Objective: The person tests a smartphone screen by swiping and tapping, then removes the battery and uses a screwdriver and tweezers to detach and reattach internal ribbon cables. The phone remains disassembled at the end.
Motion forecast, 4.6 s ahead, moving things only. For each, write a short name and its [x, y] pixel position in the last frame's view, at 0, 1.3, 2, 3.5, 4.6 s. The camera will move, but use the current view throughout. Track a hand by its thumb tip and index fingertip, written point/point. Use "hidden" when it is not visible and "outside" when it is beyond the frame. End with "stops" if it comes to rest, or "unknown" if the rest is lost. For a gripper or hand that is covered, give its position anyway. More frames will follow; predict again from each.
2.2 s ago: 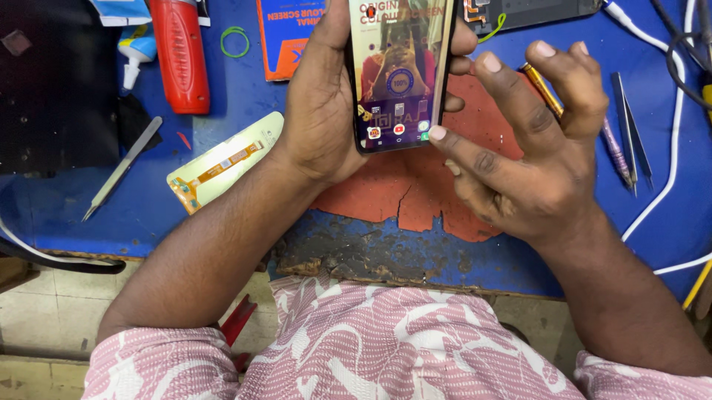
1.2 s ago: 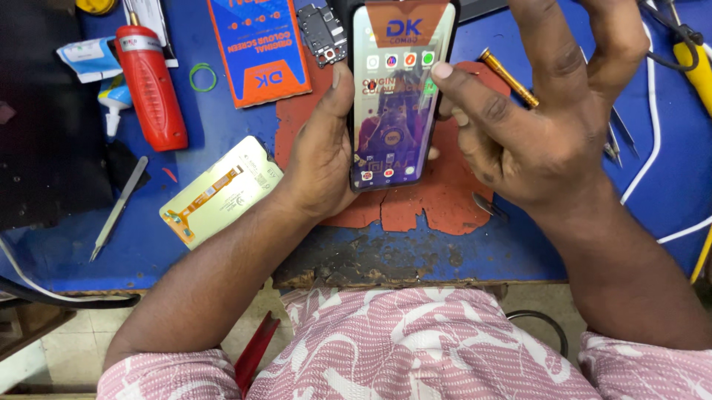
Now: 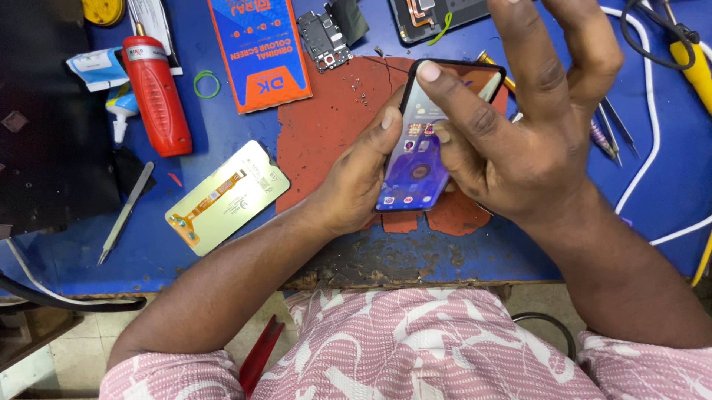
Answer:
smartphone: [428, 139] [374, 81] [364, 80] [367, 82] [370, 85]
left hand: [386, 105]/[443, 79] [308, 56]/[403, 66] [293, 47]/[391, 52] [299, 48]/[393, 59] [303, 51]/[395, 57]
right hand: [456, 124]/[430, 82] [375, 205]/[356, 187] [410, 194]/[382, 181] [414, 179]/[386, 165] [410, 179]/[380, 162]

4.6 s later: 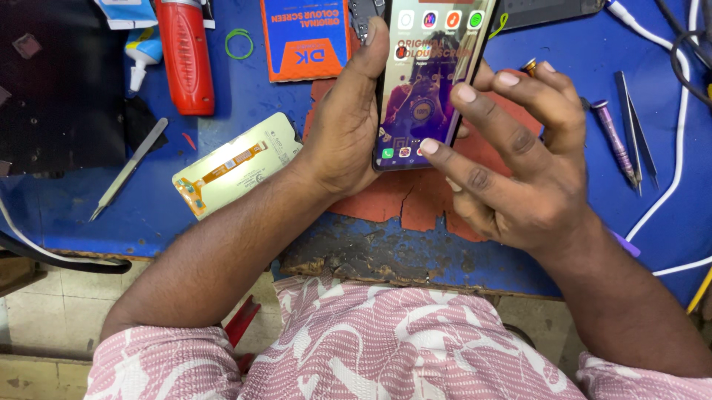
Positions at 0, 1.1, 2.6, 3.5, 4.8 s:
left hand: [367, 25]/[458, 46] [357, 18]/[453, 37] [370, 23]/[460, 50] [381, 31]/[468, 59] [376, 30]/[464, 52]
right hand: [449, 174]/[426, 151] [465, 181]/[444, 155] [457, 139]/[456, 91] [456, 151]/[453, 119] [465, 142]/[450, 126]

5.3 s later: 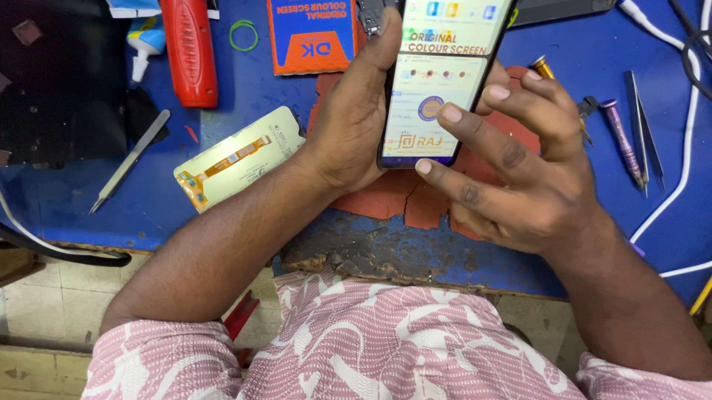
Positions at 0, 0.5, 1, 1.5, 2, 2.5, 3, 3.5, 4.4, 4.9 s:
smartphone: [441, 69] [446, 80] [463, 93] [471, 114] [462, 115] stops
left hand: [377, 15]/[476, 52] [387, 24]/[481, 61] [406, 36]/[499, 78] [424, 46]/[507, 132] [414, 48]/[497, 124] [415, 56]/[495, 133] [414, 55]/[494, 133] [414, 53]/[495, 121] stops
right hand: [441, 189]/[426, 171] [548, 117]/[546, 102] [569, 103]/[560, 91] [526, 142]/[526, 145] [523, 145]/[522, 150] [524, 149]/[526, 157] [517, 149]/[522, 156] [517, 148]/[521, 155] unknown

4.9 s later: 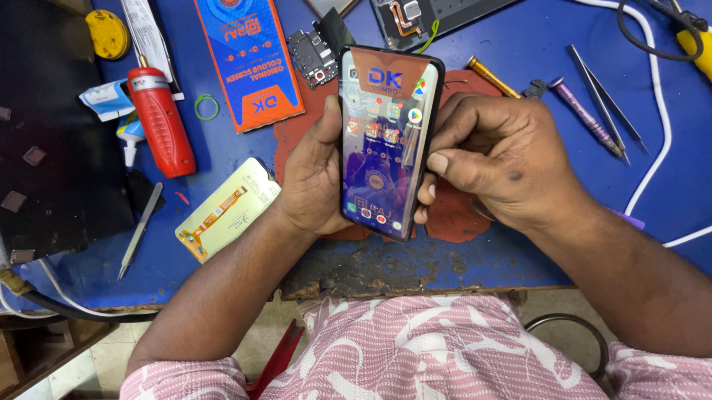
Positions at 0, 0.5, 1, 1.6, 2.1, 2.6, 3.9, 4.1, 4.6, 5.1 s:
smartphone: [385, 140] [385, 139] [386, 136] [376, 105] [374, 106] [367, 100] [397, 102] [373, 99] [370, 120] [390, 137]
silver phone battery: hidden hidden hidden hidden hidden hidden [414, 106] [400, 107] [388, 141] [401, 158]
left hand: [321, 98]/[418, 138] [319, 97]/[417, 137] [318, 95]/[417, 132] [313, 83]/[387, 80] [314, 83]/[388, 80] [303, 78]/[387, 79] [417, 162]/[367, 47] [385, 130]/[377, 35] [377, 126]/[390, 49] [405, 145]/[421, 87]
right hand: [438, 159]/[441, 163] [438, 159]/[442, 159] [439, 152]/[441, 153] [393, 177]/[364, 142] [410, 150]/[397, 104] [434, 119]/[441, 72] [415, 149]/[419, 122] [397, 167]/[400, 143] [437, 129]/[441, 124] [427, 127]/[432, 119]

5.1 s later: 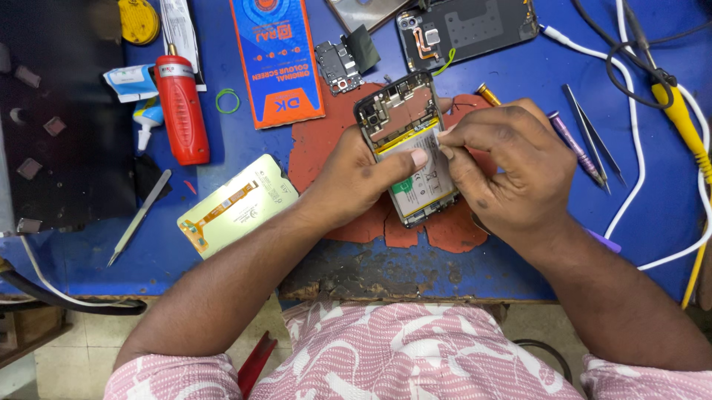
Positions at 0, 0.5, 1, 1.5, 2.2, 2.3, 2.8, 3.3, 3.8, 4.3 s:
smartphone: [408, 150] [418, 164] [421, 170] [422, 172] [420, 169] [419, 166] [405, 165] [411, 174] [407, 167] [387, 126]
silver phone battery: [416, 170] [420, 188] [420, 199] [416, 205] [409, 204] [412, 191] [402, 186] [410, 196] [403, 188] [397, 141]
left hand: [423, 159]/[441, 112] [432, 175]/[441, 164] [419, 186]/[433, 179] [417, 187]/[430, 186] [420, 184]/[436, 170] [429, 178]/[438, 170] [406, 136]/[427, 144] [416, 156]/[425, 169] [410, 145]/[430, 151] [379, 112]/[398, 72]
right hand: [445, 146]/[454, 137] [431, 165]/[426, 154] [423, 171]/[414, 157] [421, 171]/[415, 160] [423, 153]/[418, 154] [435, 139]/[432, 144] [430, 152]/[434, 133] [430, 159]/[440, 143] [430, 153]/[436, 136] [391, 182]/[409, 172]

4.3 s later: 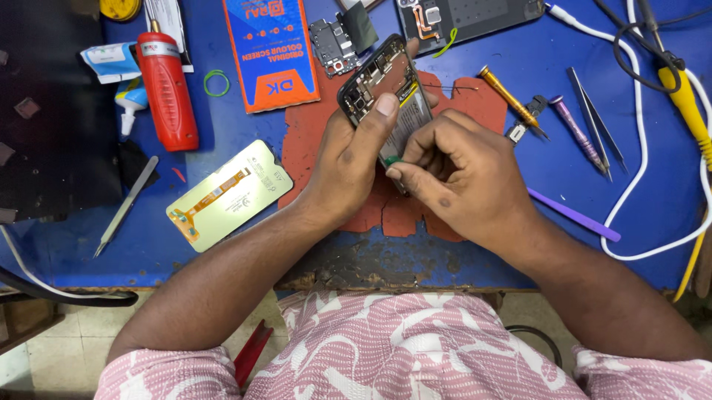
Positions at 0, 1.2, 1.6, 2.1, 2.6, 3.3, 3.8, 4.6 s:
smartphone: [392, 111] [385, 117] [381, 113] [321, 73] [227, 105] [237, 162] [250, 167] [258, 177]
silver phone battery: [405, 128] [449, 115] [585, 56] [607, 69] [561, 80] stops
purple toothbrush: [558, 208] [558, 208] [558, 208] [558, 208] [558, 208] [512, 153] [417, 189] [479, 179]
left hand: [385, 96]/[404, 52] [371, 80]/[399, 48] [364, 78]/[398, 41] [264, 41]/[313, 38] [151, 100]/[215, 79] [176, 163]/[215, 114] [190, 166]/[225, 120] [203, 172]/[238, 130]
right hand: [394, 171]/[413, 160] [477, 107]/[495, 100] [612, 52]/[636, 25] [634, 52]/[650, 39] unknown

